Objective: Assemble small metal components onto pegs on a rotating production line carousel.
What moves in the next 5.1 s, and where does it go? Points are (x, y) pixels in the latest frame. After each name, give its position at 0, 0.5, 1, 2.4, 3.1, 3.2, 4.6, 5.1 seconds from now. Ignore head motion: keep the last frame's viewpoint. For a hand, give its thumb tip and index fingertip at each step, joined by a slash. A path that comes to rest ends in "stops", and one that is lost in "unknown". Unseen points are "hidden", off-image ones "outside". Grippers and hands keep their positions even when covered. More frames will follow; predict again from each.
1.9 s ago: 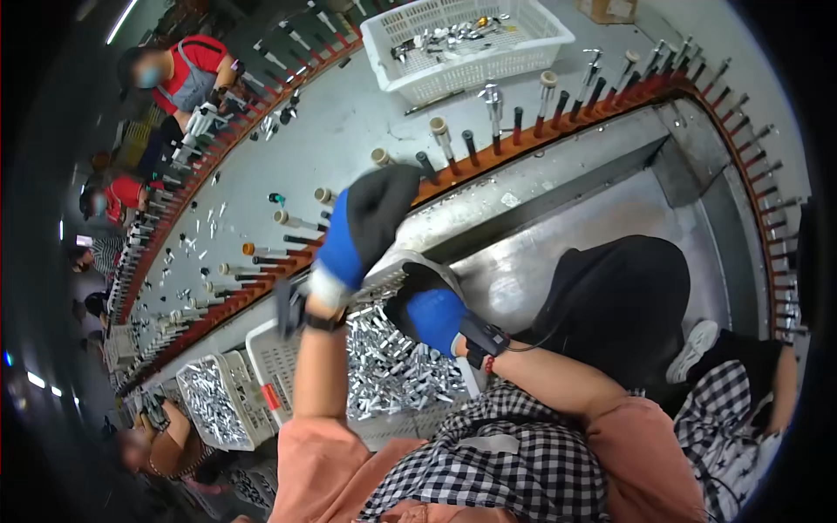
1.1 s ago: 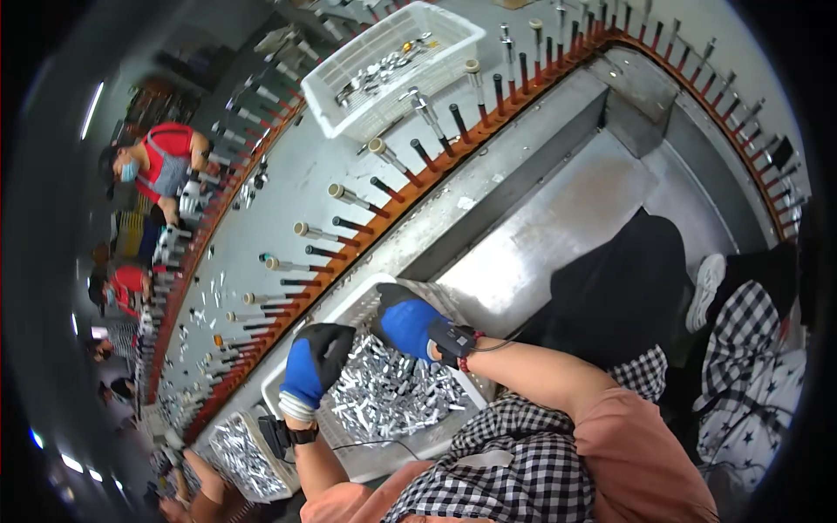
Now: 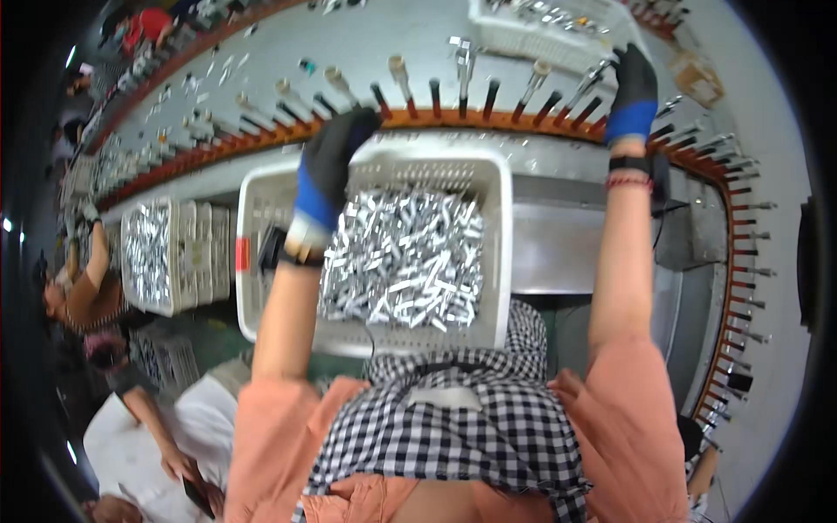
large white basket of metal parts: (379, 251) (379, 251) (379, 251) (363, 271) (374, 258) stops
left hand: (356, 125)/(374, 109) (423, 18)/(431, 56) (325, 144)/(332, 145) (400, 267)/(406, 245) (312, 231)/(314, 205) (310, 188)/(311, 166) (329, 128)/(321, 137) (331, 132)/(323, 140)
right hand: (618, 59)/(616, 43) (575, 107)/(560, 92) (503, 105)/(497, 93) (456, 208)/(448, 199) (617, 94)/(614, 73) (620, 77)/(617, 58) (609, 106)/(597, 86) unknown

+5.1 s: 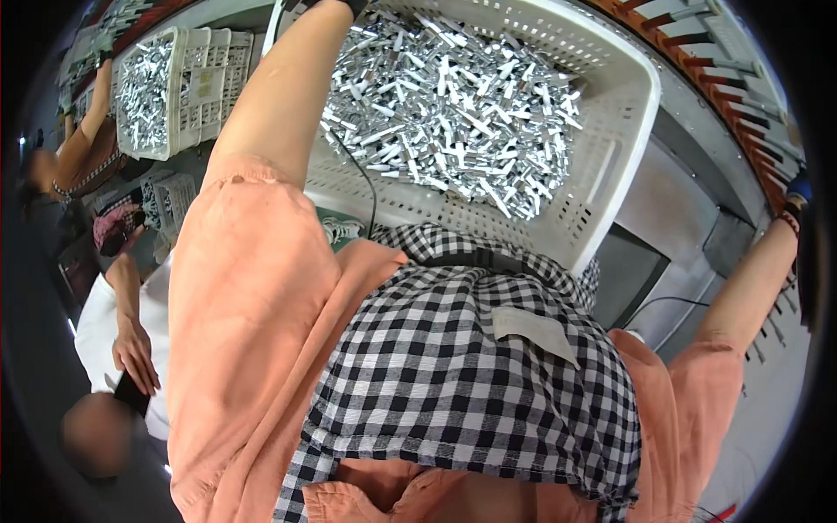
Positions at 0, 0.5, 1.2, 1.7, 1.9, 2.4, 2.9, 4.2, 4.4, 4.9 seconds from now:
large white basket of metal parts: (451, 120) (451, 120) (477, 104) (482, 102) (483, 105) (478, 104) (482, 103) (455, 106) (453, 112) (453, 115)

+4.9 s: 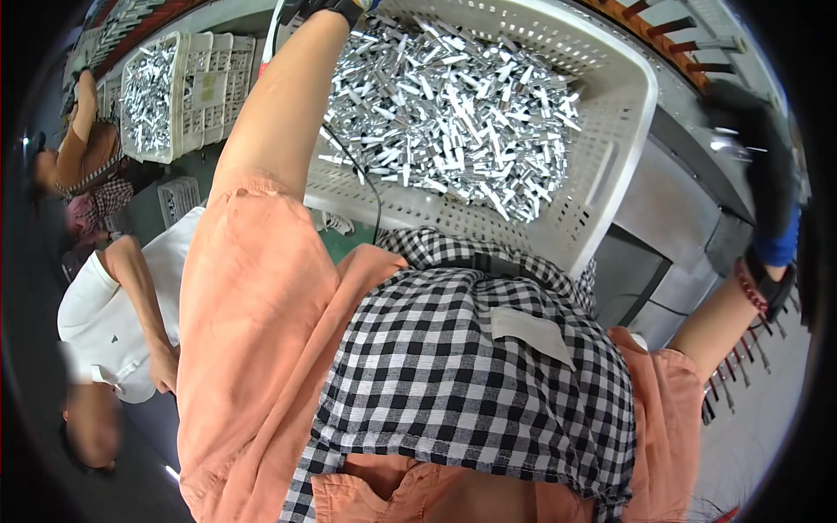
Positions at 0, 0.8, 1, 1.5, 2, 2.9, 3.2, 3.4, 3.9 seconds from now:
large white basket of metal parts: (451, 120) (453, 120) (465, 116) (466, 102) stops
metal peg holder with copper band: hidden hidden hidden (462, 107) (490, 98) (508, 86) (514, 83) (520, 73) (552, 53)
left hand: outside (398, 102)/(413, 88) (399, 99)/(401, 84) (442, 110)/(441, 96) (470, 95)/(481, 89) (494, 87)/(498, 82) (464, 101)/(471, 90) (398, 113)/(405, 101) (400, 111)/(400, 104)
right hand: (728, 138)/(686, 92) (622, 97)/(607, 82) (613, 102)/(603, 86) (495, 138)/(493, 123) (512, 134)/(519, 135) (539, 119)/(526, 132) (543, 115)/(535, 115) (551, 112)/(550, 106) (584, 94)/(577, 93)

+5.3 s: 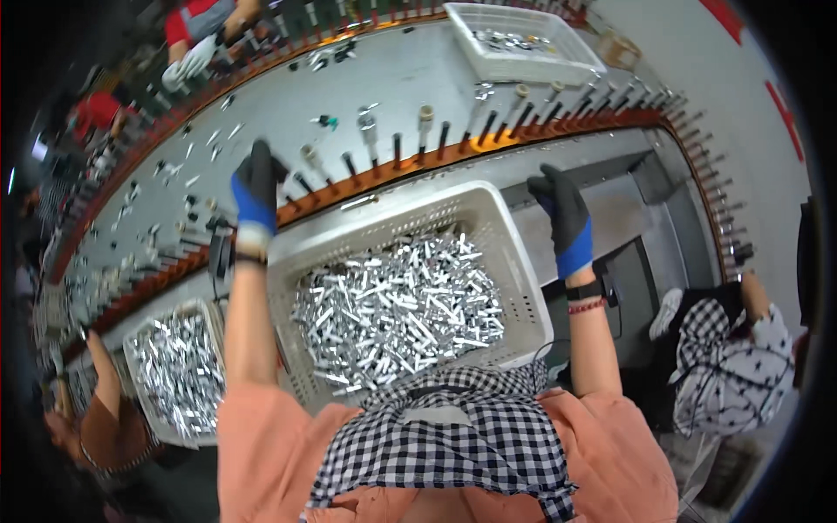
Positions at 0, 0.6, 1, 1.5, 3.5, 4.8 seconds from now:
left hand: (270, 150)/(288, 171) (274, 128)/(296, 138) (329, 247)/(334, 241) (289, 232)/(290, 234) (284, 223)/(278, 228) (398, 126)/(412, 119)
right hand: (556, 181)/(544, 164) (409, 131)/(385, 157) (539, 58)/(522, 57) (589, 58)/(576, 50) (517, 147)/(467, 128) (501, 289)/(514, 263)

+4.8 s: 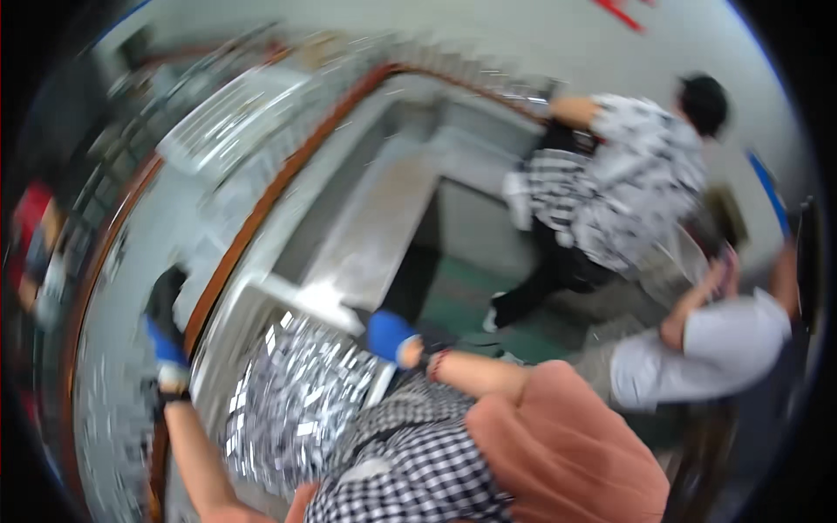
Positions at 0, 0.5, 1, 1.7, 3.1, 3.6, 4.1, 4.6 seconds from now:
large white basket of metal parts: (294, 399) (301, 384) (290, 408) (287, 396) (290, 408) (290, 399) (283, 410) (283, 419)
left hand: (167, 285)/(175, 270) (172, 191)/(192, 200) (226, 265)/(236, 249) (263, 233)/(278, 228) (295, 294)/(292, 307) (221, 133)/(225, 123) (240, 333)/(248, 325) (175, 429)/(179, 431)
right hand: (354, 335)/(346, 306) (345, 352)/(337, 337) (358, 347)/(356, 327) (358, 346)/(354, 329) (350, 349)/(345, 331) (346, 357)/(340, 341) (351, 347)/(347, 329) (351, 348)/(349, 330)

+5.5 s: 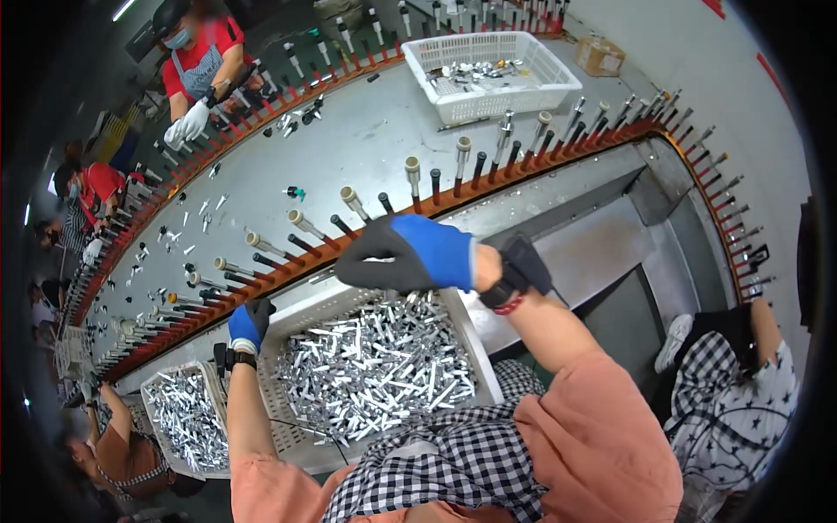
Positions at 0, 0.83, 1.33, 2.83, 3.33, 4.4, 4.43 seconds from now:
large white basket of metal parts: (373, 369) (371, 365) (366, 369) (370, 369) (365, 372) (388, 362) (385, 363)
left hand: (264, 302)/(267, 310) (263, 303)/(267, 309) (260, 306)/(264, 312) (344, 375)/(344, 347) (404, 374)/(416, 347) (439, 107)/(449, 110) (444, 111)/(455, 120)
right hand: (355, 247)/(353, 243) (472, 117)/(464, 121) (538, 88)/(523, 104) (456, 295)/(466, 272) (465, 348)/(472, 316) (474, 375)/(480, 352) (474, 375)/(481, 352)

